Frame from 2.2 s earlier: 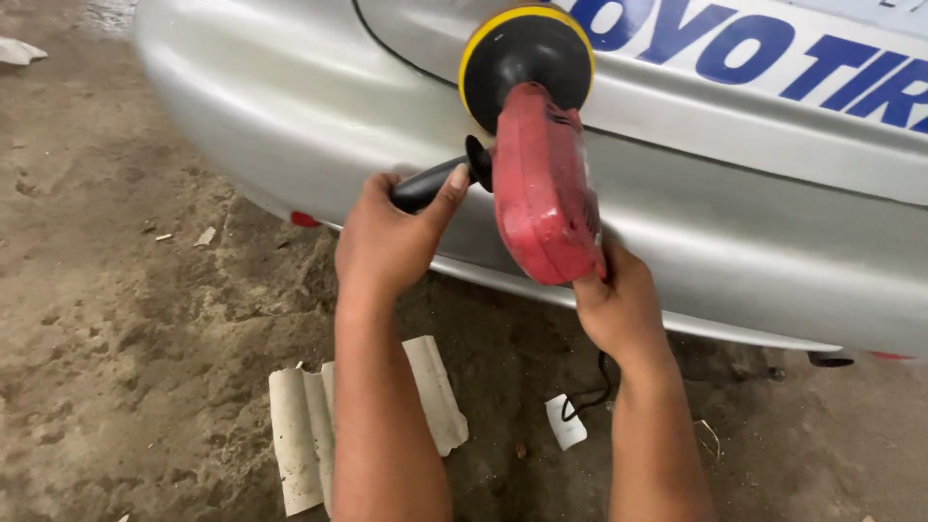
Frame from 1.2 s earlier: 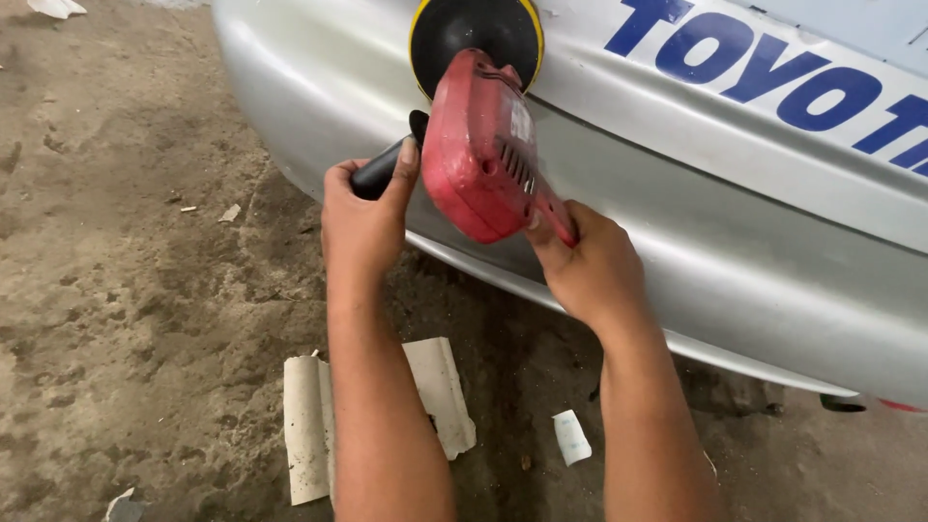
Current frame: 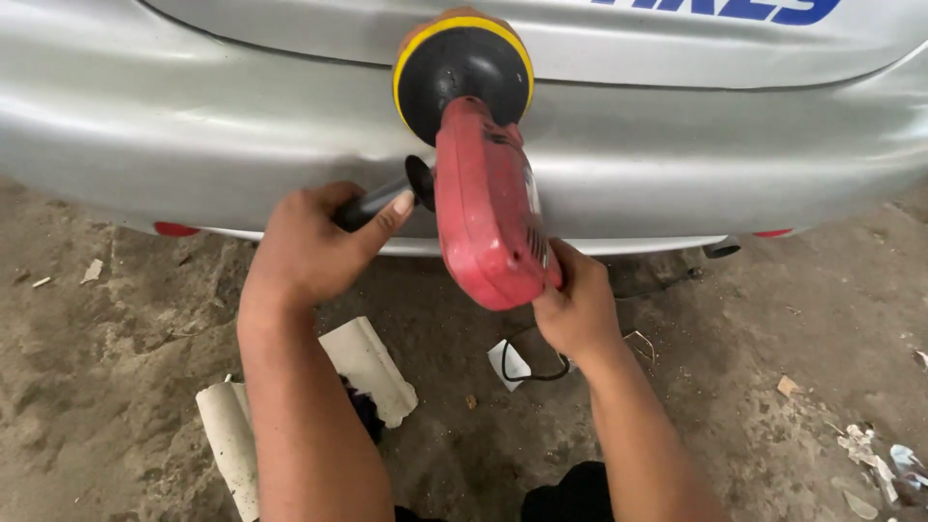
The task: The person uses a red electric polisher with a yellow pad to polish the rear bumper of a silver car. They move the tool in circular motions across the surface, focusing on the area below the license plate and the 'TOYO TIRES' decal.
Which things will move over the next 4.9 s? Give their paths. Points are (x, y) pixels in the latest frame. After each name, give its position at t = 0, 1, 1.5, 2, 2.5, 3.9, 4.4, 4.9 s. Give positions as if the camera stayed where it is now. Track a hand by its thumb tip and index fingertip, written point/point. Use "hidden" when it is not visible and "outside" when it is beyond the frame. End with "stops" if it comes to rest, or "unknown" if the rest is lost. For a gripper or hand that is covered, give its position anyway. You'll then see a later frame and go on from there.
red electric polisher with yellow pad: (478, 174) (481, 233) (527, 230) (526, 241) (570, 243) (656, 254) (676, 258) (699, 267)
left hand: (406, 207)/(376, 221) (435, 278)/(413, 285) (460, 282)/(439, 266) (461, 294)/(439, 280) (500, 295)/(474, 285) (584, 293)/(550, 280) (606, 292)/(571, 280) (636, 294)/(602, 289)
right hand: (522, 253)/(526, 280) (540, 305)/(564, 315) (567, 299)/(567, 322) (565, 311)/(567, 339) (608, 317)/(601, 349) (700, 321)/(712, 359) (718, 325)/(721, 358) (707, 338)/(708, 352)

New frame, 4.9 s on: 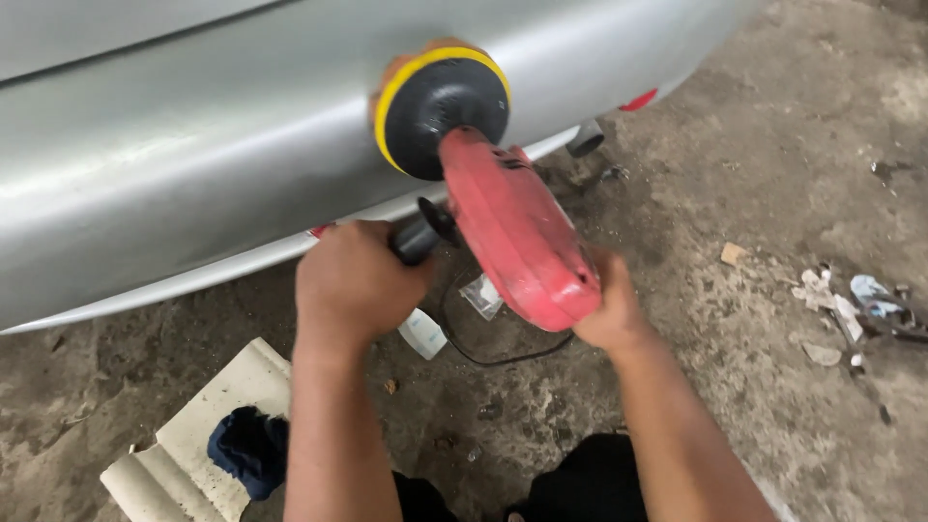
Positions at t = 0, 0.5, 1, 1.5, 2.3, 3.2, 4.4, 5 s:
red electric polisher with yellow pad: (502, 200) (543, 206) (544, 231) (523, 242) (468, 246) (404, 253) (460, 183) (324, 156)
left hand: (425, 261)/(399, 263) (471, 256)/(440, 259) (470, 260)/(444, 258) (420, 231)/(413, 263) (336, 243)/(330, 281) (253, 274)/(259, 294) (345, 223)/(325, 207) (189, 227)/(164, 221)
right hand: (537, 278)/(547, 292) (541, 276)/(551, 279) (494, 265)/(501, 260) (452, 301)/(455, 287) (409, 306)/(411, 281) (380, 314)/(384, 317) (442, 266)/(452, 271) (369, 272)/(397, 266)

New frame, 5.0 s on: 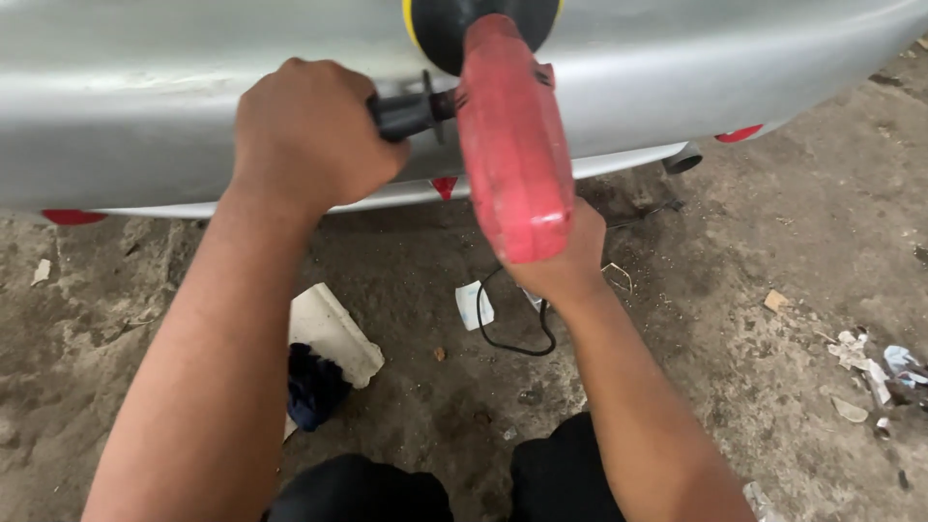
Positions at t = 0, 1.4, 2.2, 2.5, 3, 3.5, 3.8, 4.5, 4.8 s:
red electric polisher with yellow pad: (508, 110) (575, 219) (575, 75) (485, 50) (348, 72) (460, 146) (555, 134) (577, 154) (535, 126)
left hand: (395, 142)/(362, 135) (509, 256)/(486, 247) (450, 124)/(431, 123) (368, 119)/(357, 119) (264, 152)/(253, 164) (380, 198)/(352, 195) (458, 184)/(428, 180) (488, 207)/(454, 210) (442, 184)/(411, 196)
right hand: (498, 227)/(521, 228) (596, 292)/(613, 295) (554, 188)/(582, 176) (503, 171)/(530, 188) (398, 174)/(424, 164) (501, 239)/(530, 237) (574, 235)/(608, 250) (598, 248)/(613, 253) (559, 229)/(613, 242)

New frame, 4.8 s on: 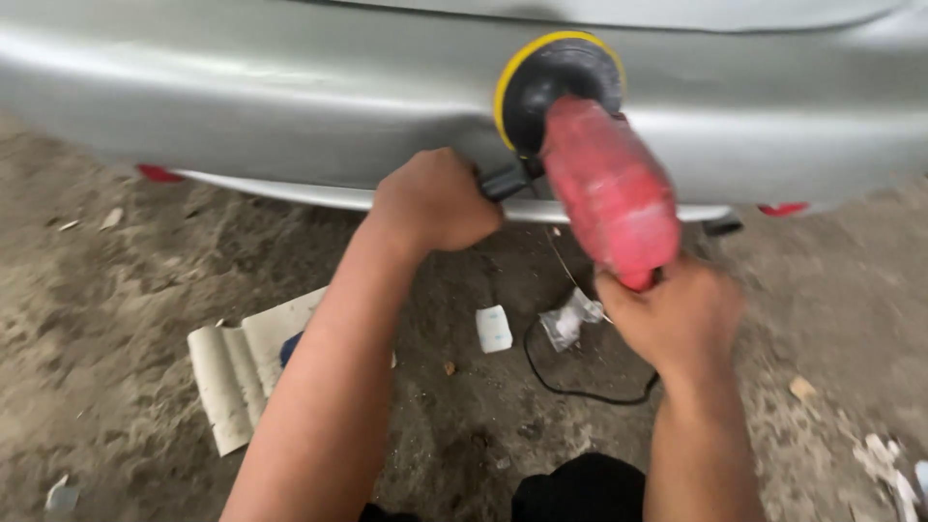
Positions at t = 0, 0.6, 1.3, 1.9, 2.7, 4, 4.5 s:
red electric polisher with yellow pad: (597, 167) (594, 105) (449, 78) (567, 61) (354, 3) (629, 51) (776, 79)
left hand: (501, 202)/(469, 208) (460, 138)/(441, 140) (360, 146)/(342, 148) (457, 124)/(427, 63) (287, 73)/(278, 101) (527, 115)/(470, 146) (657, 123)/(580, 142)
right hand: (600, 266)/(650, 288) (571, 220)/(622, 190) (461, 204)/(494, 189) (618, 175)/(642, 141) (397, 118)/(425, 65) (663, 168)/(687, 132) (780, 201)/(818, 165)

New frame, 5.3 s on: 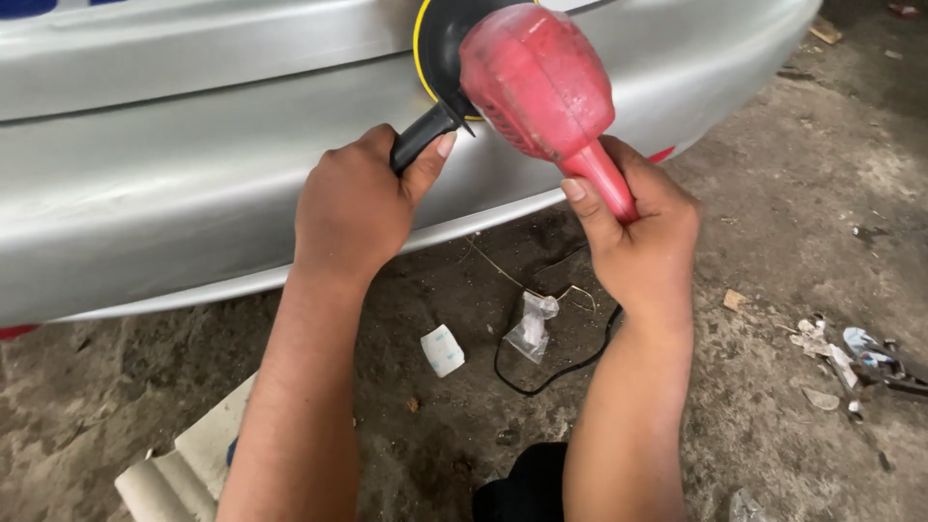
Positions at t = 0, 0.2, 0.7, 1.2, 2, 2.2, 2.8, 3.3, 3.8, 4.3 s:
red electric polisher with yellow pad: (522, 78) (434, 101) (265, 129) (161, 148) outside outside (127, 158) outside outside (179, 147)
left hand: (445, 142)/(390, 183) (374, 164)/(333, 210) (215, 199)/(186, 240) (107, 229)/(85, 275) outside outside (29, 260)/(47, 256) outside outside (95, 235)/(81, 224)
right hand: (572, 179)/(584, 143) (497, 195)/(509, 151) (332, 219)/(349, 185) (260, 245)/(310, 253) outside outside/(30, 252) (255, 263)/(299, 263) outside/(42, 245) (53, 282)/(96, 249) (295, 252)/(320, 246)

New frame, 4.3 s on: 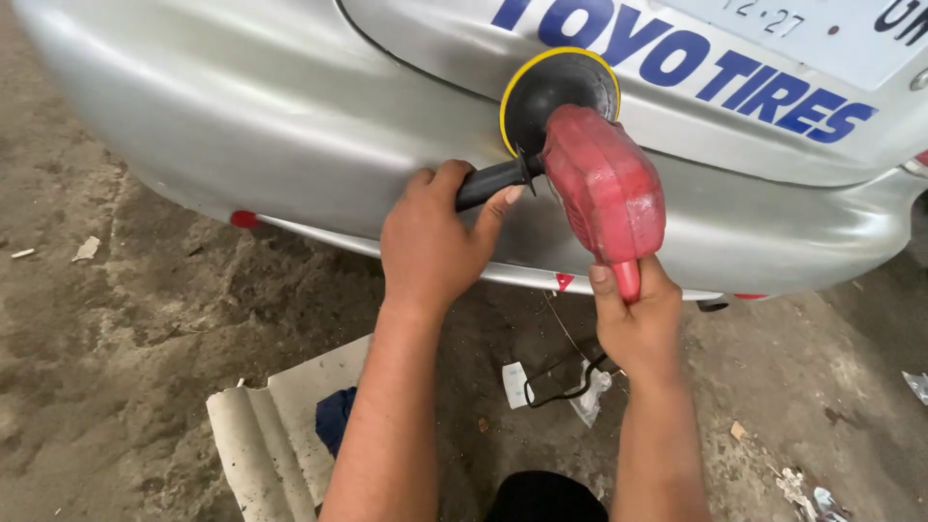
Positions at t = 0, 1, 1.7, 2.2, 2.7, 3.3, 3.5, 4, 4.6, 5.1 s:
red electric polisher with yellow pad: (594, 165) (501, 170) (616, 212) (664, 220) (601, 207) (561, 171) (541, 141) (455, 99) (474, 102) (602, 165)
left hand: (517, 198)/(471, 180) (445, 200)/(404, 190) (557, 230)/(517, 220) (604, 230)/(562, 207) (541, 218)/(506, 192) (492, 183)/(458, 158) (466, 160)/(433, 140) (393, 132)/(351, 116) (400, 136)/(360, 118) (526, 175)/(490, 148)
right hand: (607, 266)/(609, 267) (528, 270)/(554, 226) (624, 308)/(642, 273) (660, 310)/(676, 284) (601, 301)/(623, 261) (559, 266)/(590, 226) (535, 240)/(572, 202) (474, 198)/(502, 164) (496, 206)/(510, 178) (572, 268)/(586, 248)

